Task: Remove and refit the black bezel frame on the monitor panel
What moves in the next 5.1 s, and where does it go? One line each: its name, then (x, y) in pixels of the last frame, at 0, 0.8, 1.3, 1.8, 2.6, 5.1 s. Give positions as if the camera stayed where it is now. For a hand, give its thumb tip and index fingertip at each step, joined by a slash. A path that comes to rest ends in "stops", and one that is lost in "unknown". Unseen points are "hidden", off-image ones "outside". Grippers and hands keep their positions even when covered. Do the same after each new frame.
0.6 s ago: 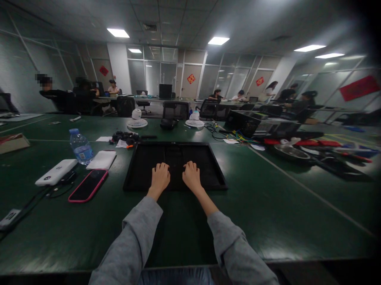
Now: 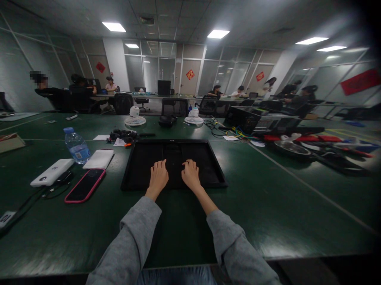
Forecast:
black rectangular bezel frame: (173, 163) (173, 163) (173, 163) (173, 163) (173, 163) (262, 159)
black monitor panel: (173, 164) (173, 164) (173, 164) (173, 164) (173, 164) (263, 160)
left hand: (164, 170)/(166, 161) (164, 170)/(165, 165) (164, 170)/(166, 165) (164, 169)/(165, 165) (163, 170)/(165, 165) (127, 164)/(130, 165)
right hand: (186, 170)/(182, 165) (186, 170)/(182, 165) (187, 170)/(182, 165) (186, 170)/(182, 165) (186, 170)/(182, 166) (275, 185)/(299, 186)

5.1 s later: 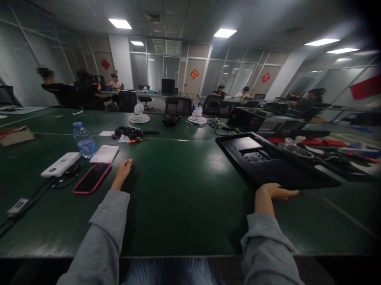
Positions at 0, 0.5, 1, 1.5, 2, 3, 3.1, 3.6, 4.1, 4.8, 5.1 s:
black rectangular bezel frame: (265, 160) (279, 163) (277, 146) (211, 139) (182, 148) (176, 161) (176, 163) (176, 161) (182, 149) stops
black monitor panel: (266, 162) (279, 166) stops
left hand: (131, 160)/(133, 161) (131, 161)/(133, 162) (132, 161)/(135, 162) (130, 159)/(133, 158) (138, 157)/(136, 154) (136, 165)/(136, 163) (136, 165)/(136, 163) (136, 163)/(136, 161) (136, 157)/(134, 154) stops
right hand: (277, 187)/(301, 189) (276, 189)/(304, 197) (260, 169)/(287, 165) (229, 159)/(239, 149) (226, 159)/(231, 152) (216, 168)/(215, 162) (215, 168)/(214, 162) (217, 167)/(215, 163) (222, 161)/(223, 159) (217, 165)/(220, 160) (218, 166)/(221, 160)

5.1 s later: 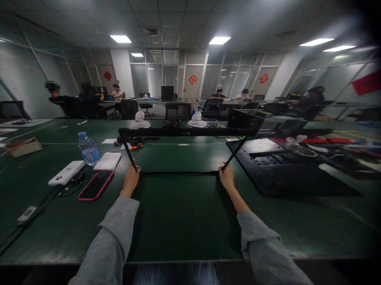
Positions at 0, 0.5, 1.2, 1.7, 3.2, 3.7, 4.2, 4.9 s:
black rectangular bezel frame: (182, 154) (182, 154) (180, 147) (178, 161) (179, 165) (177, 159) (177, 149) (178, 151)
black monitor panel: (280, 166) (280, 166) (280, 166) (280, 166) (280, 166) (257, 164) (236, 161) (205, 163)
left hand: (139, 169)/(135, 160) (139, 169)/(136, 163) (136, 164)/(130, 158) (138, 169)/(137, 166) (153, 181)/(152, 178) (151, 178)/(149, 176) (150, 173)/(148, 171) (149, 174)/(147, 171)
right hand: (220, 169)/(222, 162) (221, 168)/(224, 163) (224, 164)/(228, 157) (220, 170)/(221, 167) (291, 191)/(327, 201) unknown

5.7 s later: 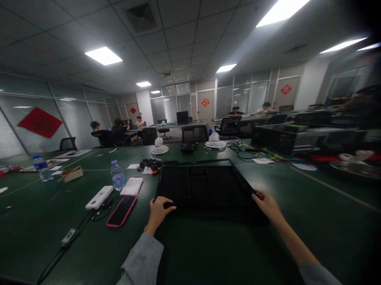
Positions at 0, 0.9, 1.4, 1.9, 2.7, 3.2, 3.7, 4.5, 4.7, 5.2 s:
left hand: (174, 206)/(172, 202) (157, 196)/(157, 192) (156, 196)/(156, 191) (157, 196)/(157, 192) (156, 199)/(156, 194) (156, 200)/(157, 195) (157, 197)/(157, 195) (156, 198)/(155, 197) (156, 198)/(155, 197) (184, 197)/(184, 189)

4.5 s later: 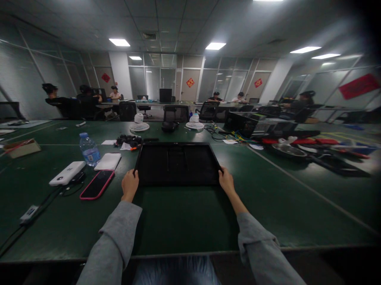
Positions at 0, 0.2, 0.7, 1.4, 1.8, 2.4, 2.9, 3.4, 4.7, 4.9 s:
left hand: (136, 171)/(135, 171) (136, 171)/(135, 171) (164, 169)/(164, 162) (170, 173)/(168, 165) stops
right hand: (220, 171)/(219, 167) (220, 171)/(220, 167) (190, 167)/(194, 158) (178, 170)/(183, 162) (179, 170)/(182, 165) (179, 171)/(182, 166) (184, 166)/(182, 157) (175, 158)/(170, 154) (187, 154)/(180, 149) (185, 155)/(179, 152)

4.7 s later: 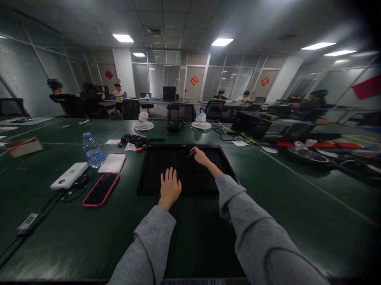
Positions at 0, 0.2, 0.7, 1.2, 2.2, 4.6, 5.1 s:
black rectangular bezel frame: (186, 169) (186, 169) (186, 169) (186, 169) (183, 169) (194, 160) (186, 164)
black monitor panel: (186, 169) (186, 169) (186, 169) (186, 169) (184, 171) (296, 179) (296, 179)
left hand: (179, 180)/(176, 170) (178, 180)/(176, 170) (178, 180)/(176, 170) (178, 179)/(177, 171) (136, 173)/(134, 171) (140, 168)/(138, 165) (143, 173)/(145, 174)
right hand: (197, 157)/(189, 152) (195, 159)/(188, 154) (193, 157)/(187, 154) (227, 169)/(222, 161) (225, 176)/(224, 167) (247, 174)/(257, 163) (233, 180)/(233, 172)

